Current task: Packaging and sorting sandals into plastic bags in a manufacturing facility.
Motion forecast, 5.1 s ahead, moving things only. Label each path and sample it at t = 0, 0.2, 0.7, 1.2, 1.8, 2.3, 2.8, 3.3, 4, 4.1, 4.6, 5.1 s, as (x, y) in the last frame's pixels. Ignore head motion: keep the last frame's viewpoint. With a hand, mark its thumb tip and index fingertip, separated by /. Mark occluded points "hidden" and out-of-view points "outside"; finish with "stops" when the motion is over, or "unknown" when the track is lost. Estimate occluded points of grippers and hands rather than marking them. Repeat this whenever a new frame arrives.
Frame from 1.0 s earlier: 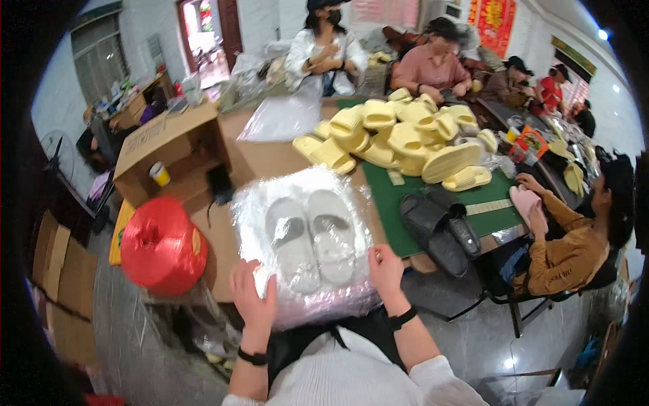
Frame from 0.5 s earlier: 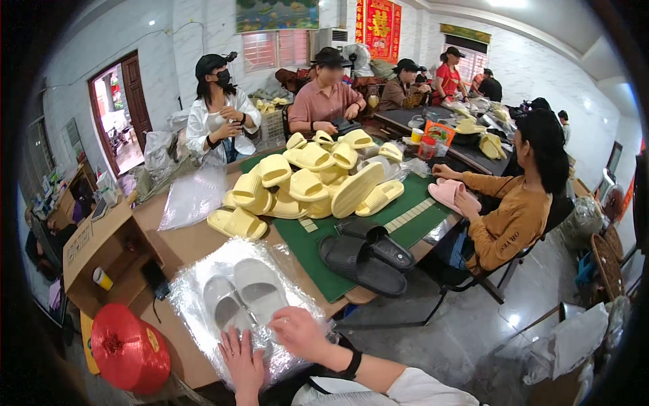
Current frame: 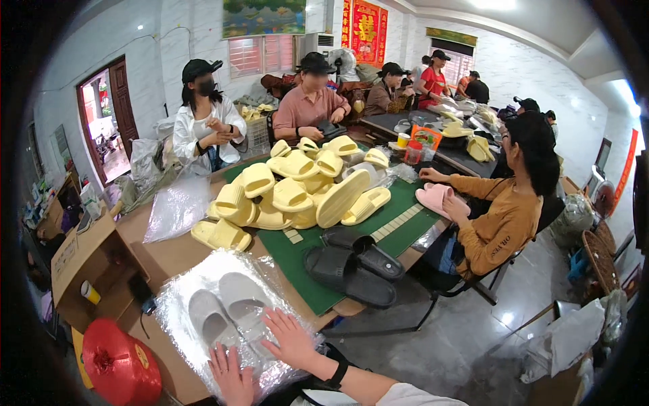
pair of light gray sandals in a clear plastic bag: (233, 319) (235, 318) (233, 320) (230, 321) (240, 323) (218, 376) outside outside outside outside stops
left hand: (248, 368)/(233, 350) (248, 370)/(224, 351) (234, 367)/(210, 357) (235, 368)/(211, 354) (241, 382)/(233, 356) outside/(234, 396) outside outside outside outside outside unknown
right hand: (265, 341)/(266, 316) (264, 341)/(265, 316) (265, 342)/(266, 318) (265, 342)/(267, 318) (283, 357)/(291, 322) (285, 400)/(268, 383) (274, 355)/(272, 351) (279, 356)/(278, 354) (278, 357)/(279, 355) (277, 364)/(276, 361) outside/(237, 403) (259, 381)/(254, 382)

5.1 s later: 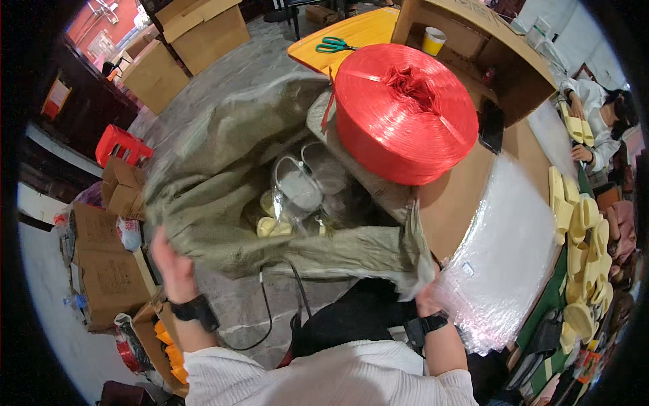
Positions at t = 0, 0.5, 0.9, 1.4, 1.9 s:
large olive green woven sack: (284, 193) (302, 216) (311, 224) (341, 242) (341, 242)
left hand: (163, 230)/(175, 216) (191, 227)/(158, 211) (358, 275)/(369, 232) (467, 299)/(490, 270) (457, 296)/(476, 265)
right hand: (414, 267)/(409, 259) (385, 270)/(382, 271) (375, 291)/(376, 279) (492, 344)/(502, 333) (529, 343)/(537, 340)

